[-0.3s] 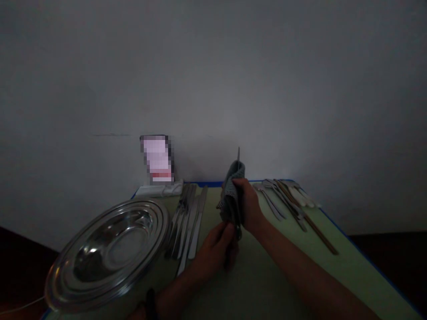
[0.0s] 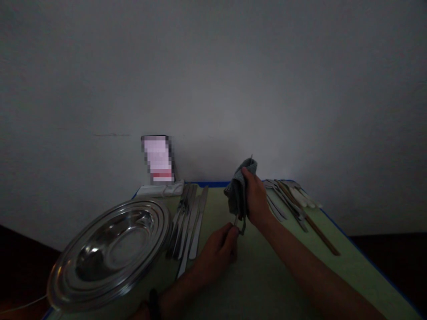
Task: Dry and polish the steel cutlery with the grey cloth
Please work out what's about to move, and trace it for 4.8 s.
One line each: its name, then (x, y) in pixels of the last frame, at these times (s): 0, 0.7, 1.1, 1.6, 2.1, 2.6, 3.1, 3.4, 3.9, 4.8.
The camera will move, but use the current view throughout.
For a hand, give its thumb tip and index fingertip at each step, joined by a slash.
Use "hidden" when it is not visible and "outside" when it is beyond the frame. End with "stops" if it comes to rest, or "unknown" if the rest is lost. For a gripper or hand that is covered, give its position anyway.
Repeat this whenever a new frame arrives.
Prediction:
grey cloth: (239, 188) (226, 197) (220, 201) (254, 176) (222, 207) (224, 205) (233, 201) (241, 183) (241, 194) (255, 192)
steel table knife: (240, 204) (235, 203) (226, 199) (248, 208) (229, 212) (230, 213) (237, 208) (243, 183) (232, 176) (203, 161)
left hand: (238, 227)/(237, 244) (232, 220)/(234, 241) (236, 239)/(232, 235) (236, 226)/(236, 260) (230, 218)/(233, 240) (234, 225)/(236, 244) (246, 234)/(245, 256) (209, 191)/(210, 203) (200, 149)/(198, 151) (165, 135)/(163, 136)

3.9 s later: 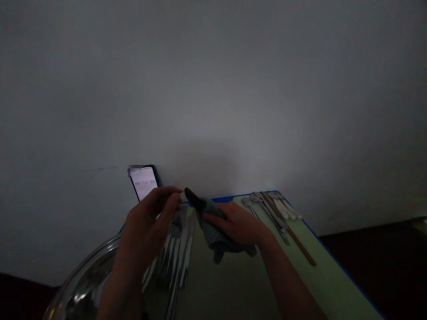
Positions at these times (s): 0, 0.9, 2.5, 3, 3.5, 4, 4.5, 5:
grey cloth: (220, 231) (233, 228) (256, 227) (245, 234) (237, 230) (227, 234) (229, 241) (235, 221)
steel table knife: (212, 213) (184, 210) (187, 213) (199, 220) (205, 217) (204, 229) (199, 220) (206, 228)
left hand: (181, 197)/(181, 195) (148, 193)/(146, 193) (138, 201)/(152, 199) (186, 217)/(187, 221) (182, 208)/(183, 215) (193, 222)/(194, 225) (184, 214)/(184, 217) (191, 223)/(192, 225)
right hand: (203, 218)/(206, 227) (222, 221)/(222, 224) (238, 216)/(240, 223) (227, 223)/(236, 230) (226, 206)/(236, 222) (215, 202)/(215, 224) (223, 233)/(211, 217) (227, 193)/(225, 194)

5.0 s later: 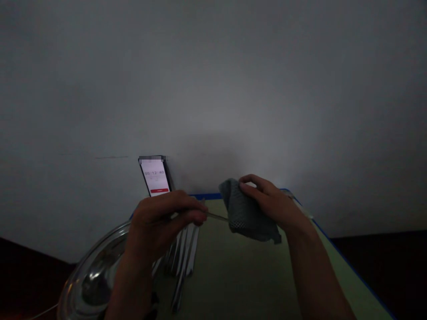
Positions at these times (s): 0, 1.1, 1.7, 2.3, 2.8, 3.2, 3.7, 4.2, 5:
grey cloth: (246, 213) (243, 237) (245, 225) (242, 226) (235, 234) (228, 230) (239, 230) (222, 237) (243, 230)
steel table knife: (219, 217) (221, 217) (221, 212) (219, 209) (217, 215) (214, 214) (216, 213) (210, 223) (217, 213)
left hand: (204, 212)/(205, 214) (206, 207)/(206, 208) (205, 203)/(196, 225) (190, 192)/(180, 217) (207, 203)/(197, 226) (211, 204)/(203, 223) (199, 200)/(192, 220) (207, 212)/(197, 238) (191, 198)/(183, 225)
right hand: (240, 184)/(236, 186) (233, 214)/(240, 233) (232, 220)/(228, 214) (230, 221)/(226, 214) (219, 225)/(223, 221) (215, 227)/(217, 217) (224, 224)/(226, 218) (206, 239)/(212, 226) (224, 227)/(229, 222)

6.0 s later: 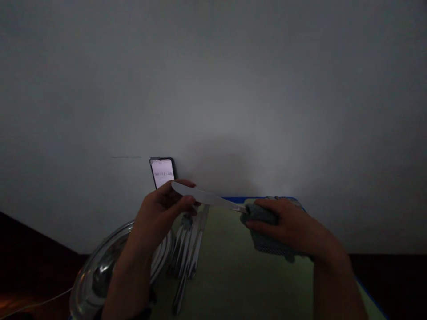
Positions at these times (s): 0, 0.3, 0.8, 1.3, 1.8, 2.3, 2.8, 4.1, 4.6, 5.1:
grey cloth: (265, 229) (246, 242) (258, 236) (234, 230) (244, 191) (270, 190) (257, 185) (251, 191) (263, 197) (245, 206)
steel table knife: (225, 203) (232, 216) (207, 195) (238, 223) (244, 199) (246, 205) (242, 195) (241, 204) (244, 205) (240, 204)
left hand: (196, 197)/(193, 188) (211, 207)/(210, 200) (176, 178)/(154, 161) (209, 189)/(215, 178) (228, 236)/(228, 239) (224, 224)/(220, 245) (226, 216)/(223, 232) (224, 220)/(220, 238) (221, 221)/(217, 239) (225, 223)/(224, 237)
right hand: (247, 224)/(251, 224) (226, 229)/(231, 232) (246, 225)/(242, 226) (224, 207)/(225, 219) (257, 173)/(253, 166) (276, 171)/(275, 181) (274, 173)/(252, 170) (264, 176)/(251, 181) (278, 174)/(268, 190) (263, 177)/(251, 194)

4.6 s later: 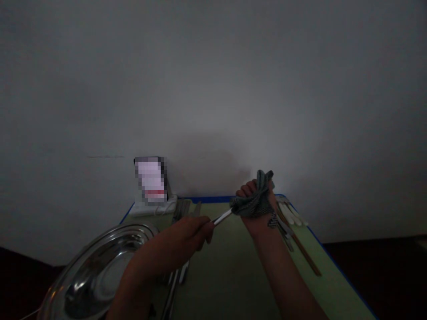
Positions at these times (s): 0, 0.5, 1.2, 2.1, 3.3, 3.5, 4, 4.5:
grey cloth: (256, 197) (239, 208) (287, 198) (241, 213) (285, 198) (271, 200) (240, 212) (251, 202)
steel table knife: (237, 207) (233, 205) (244, 212) (238, 203) (240, 212) (238, 216) (236, 209) (233, 209)
left hand: (213, 225)/(209, 243) (218, 226)/(217, 241) (202, 239)/(194, 252) (219, 232)/(218, 249) (187, 243)/(179, 254) (193, 250)/(185, 264) (209, 246)/(203, 261) (213, 236)/(194, 251)
right hand: (270, 174)/(260, 190) (256, 178)/(244, 196) (298, 177)/(293, 193) (250, 182)/(246, 205) (301, 176)/(290, 193) (285, 176)/(277, 196) (252, 181)/(247, 205) (262, 175)/(256, 190)

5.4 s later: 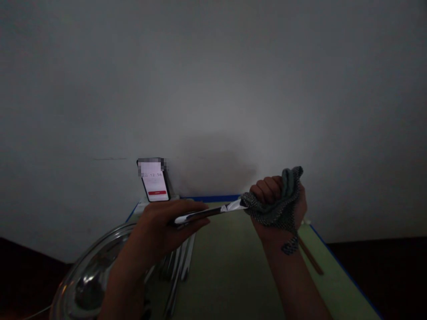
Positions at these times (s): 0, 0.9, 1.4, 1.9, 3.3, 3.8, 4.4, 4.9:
grey cloth: (278, 205) (257, 181) (249, 179) (227, 189) (233, 195) (210, 240) (236, 233) (242, 236)
steel table knife: (234, 205) (235, 197) (228, 197) (221, 198) (238, 197) (207, 217) (179, 199) (190, 198)
left hand: (206, 220)/(206, 209) (213, 212)/(212, 211) (202, 215)/(200, 214) (203, 211)/(202, 212) (210, 229)/(198, 225) (192, 201)/(193, 186) (155, 187)/(156, 183) (169, 184)/(170, 180)
right hand: (296, 176)/(287, 196) (273, 168)/(260, 167) (268, 170)/(257, 168) (248, 178)/(231, 171) (249, 180)/(235, 180) (198, 223)/(198, 232) (222, 224)/(225, 224) (226, 220)/(223, 225)

